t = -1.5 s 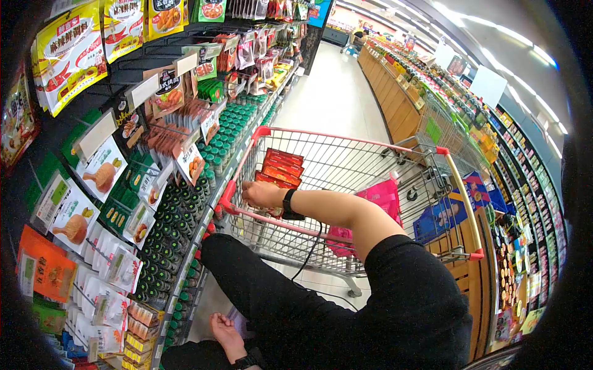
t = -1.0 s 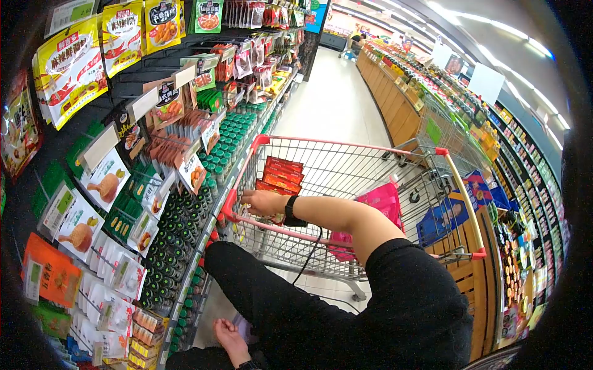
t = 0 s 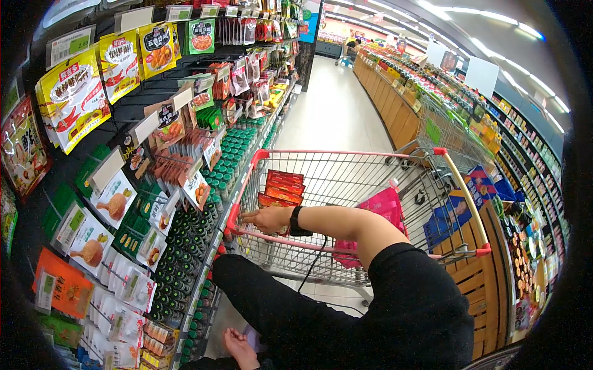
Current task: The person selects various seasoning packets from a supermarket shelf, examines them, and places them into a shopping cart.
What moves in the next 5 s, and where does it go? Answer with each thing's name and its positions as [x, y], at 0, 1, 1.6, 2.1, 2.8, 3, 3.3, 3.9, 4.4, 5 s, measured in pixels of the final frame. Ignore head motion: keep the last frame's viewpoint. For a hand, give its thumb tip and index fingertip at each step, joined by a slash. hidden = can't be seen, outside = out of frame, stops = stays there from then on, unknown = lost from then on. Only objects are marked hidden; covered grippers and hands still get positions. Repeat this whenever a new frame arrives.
yellow and white seasoning packet: [76, 99] [76, 99] [76, 99] [84, 91] [81, 97] [78, 100] [81, 159] [201, 311] [185, 284] [219, 321]
right hand: [261, 227]/[242, 220] [198, 192]/[186, 182] [98, 113]/[95, 109] [82, 114]/[92, 105] [99, 105]/[108, 105] [93, 97]/[93, 106] [106, 155]/[109, 166] [220, 309]/[224, 298] [195, 281]/[203, 276] [231, 309]/[229, 299]

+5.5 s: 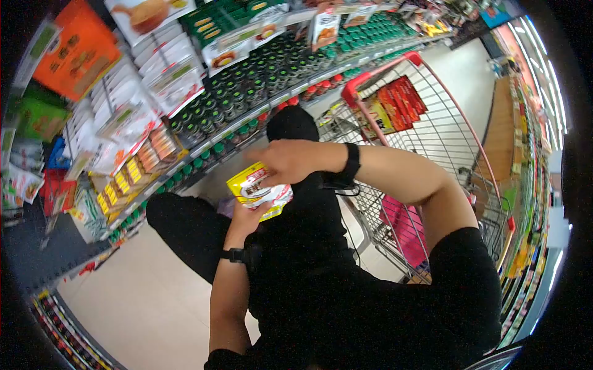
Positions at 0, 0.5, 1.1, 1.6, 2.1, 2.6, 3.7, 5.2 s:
yellow and white seasoning packet: [259, 191] [251, 151] outside hidden hidden hidden hidden hidden
left hand: [270, 202]/[262, 185] [246, 196]/[260, 187] [253, 192]/[263, 191] [243, 192]/[254, 192] [241, 189]/[256, 192] [243, 190]/[258, 193] [244, 188]/[260, 191] [251, 187]/[258, 191]
right hand: [266, 183]/[246, 154] [263, 142]/[261, 134] unknown

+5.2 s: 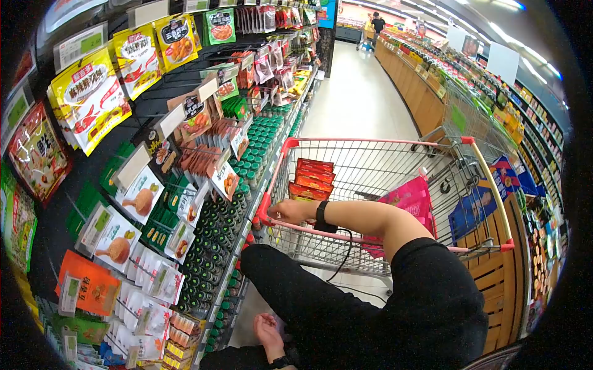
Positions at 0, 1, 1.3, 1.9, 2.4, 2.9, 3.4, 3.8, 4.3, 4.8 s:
yellow and white seasoning packet: [276, 218] [290, 196] [248, 198] [254, 307] [224, 298] [93, 185] [90, 98] [87, 98] [91, 95] [92, 98]
left hand: [258, 317]/[265, 316] [260, 317]/[266, 317] [261, 317]/[265, 317] [260, 321]/[254, 315] [226, 313]/[212, 308] [91, 209]/[90, 199] [82, 107]/[85, 112] [82, 107]/[85, 116] [88, 103]/[91, 112] [95, 110]/[89, 114]
right hand: [275, 224]/[271, 217] [288, 181]/[287, 176] [261, 190]/[263, 183] [233, 300]/[231, 288] [208, 272]/[213, 264] [203, 264]/[210, 265] [210, 277]/[212, 274] [214, 281]/[215, 278] stops

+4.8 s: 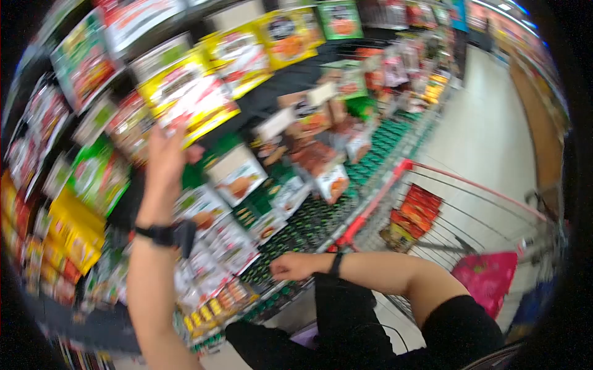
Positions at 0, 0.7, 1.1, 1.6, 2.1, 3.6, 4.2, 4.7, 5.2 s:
yellow and white seasoning packet: [189, 97] [195, 121] stops
red and yellow seasoning pouch: [398, 235] [398, 235] [398, 235] [398, 235] [398, 235] [372, 258] [374, 261] [400, 229] [352, 261]
left hand: [183, 119]/[182, 117] [268, 308]/[275, 311] [270, 330]/[274, 336] [284, 324]/[286, 330] [287, 323]/[290, 328] [290, 324]/[292, 328] [291, 324]/[293, 328] [293, 326]/[295, 328] [277, 334]/[285, 305]
right hand: [276, 280]/[279, 276] [282, 277]/[289, 274] [273, 254]/[271, 247] [398, 205]/[400, 208] [393, 229]/[401, 221] [369, 272]/[366, 247] [374, 260]/[367, 252] [402, 235]/[401, 228] [336, 249]/[321, 245]

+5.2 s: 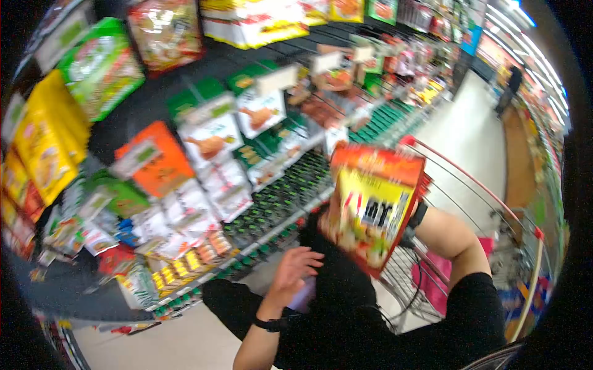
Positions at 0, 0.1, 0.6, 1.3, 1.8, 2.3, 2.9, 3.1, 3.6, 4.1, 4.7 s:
red and yellow seasoning pouch: [372, 207] [323, 240] [259, 223] [263, 218] [259, 204] [279, 179] [183, 67] [175, 48] [173, 43] [174, 36] [181, 38]
left hand: [307, 281]/[307, 249] [298, 282]/[291, 239] [261, 261]/[245, 253] [266, 247]/[258, 242] [239, 239]/[238, 245] [265, 224]/[254, 211] [171, 99]/[168, 93] [168, 79]/[162, 72] [162, 63]/[157, 56] [164, 65]/[158, 58] [170, 58]/[166, 53]
right hand: [372, 187]/[353, 183] [324, 212]/[304, 209] [286, 226]/[261, 228] [282, 228]/[270, 222] [281, 219]/[271, 214] [292, 202]/[281, 196] [286, 197]/[283, 205] [282, 206]/[283, 213] [281, 214]/[283, 218] stops

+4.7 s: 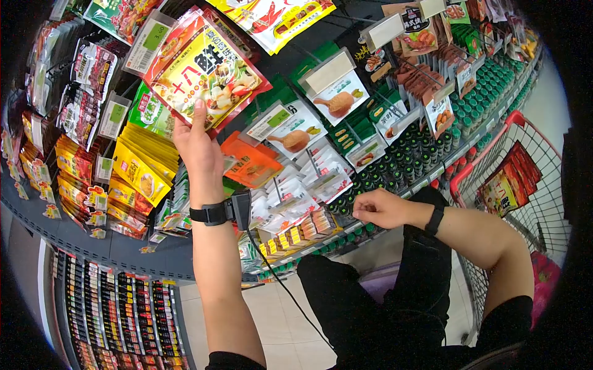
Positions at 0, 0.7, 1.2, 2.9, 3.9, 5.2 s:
red and yellow seasoning pouch: [206, 74] [206, 62] [210, 56] stops
left hand: [199, 100]/[199, 93] [196, 77]/[197, 76] [204, 91]/[178, 83] [342, 277]/[347, 276] [363, 286]/[364, 286] [393, 282]/[391, 283]
right hand: [356, 216]/[362, 215] [354, 216]/[359, 216] [356, 223]/[360, 220] [362, 213]/[367, 214] [521, 199]/[533, 183] [529, 193]/[530, 193]

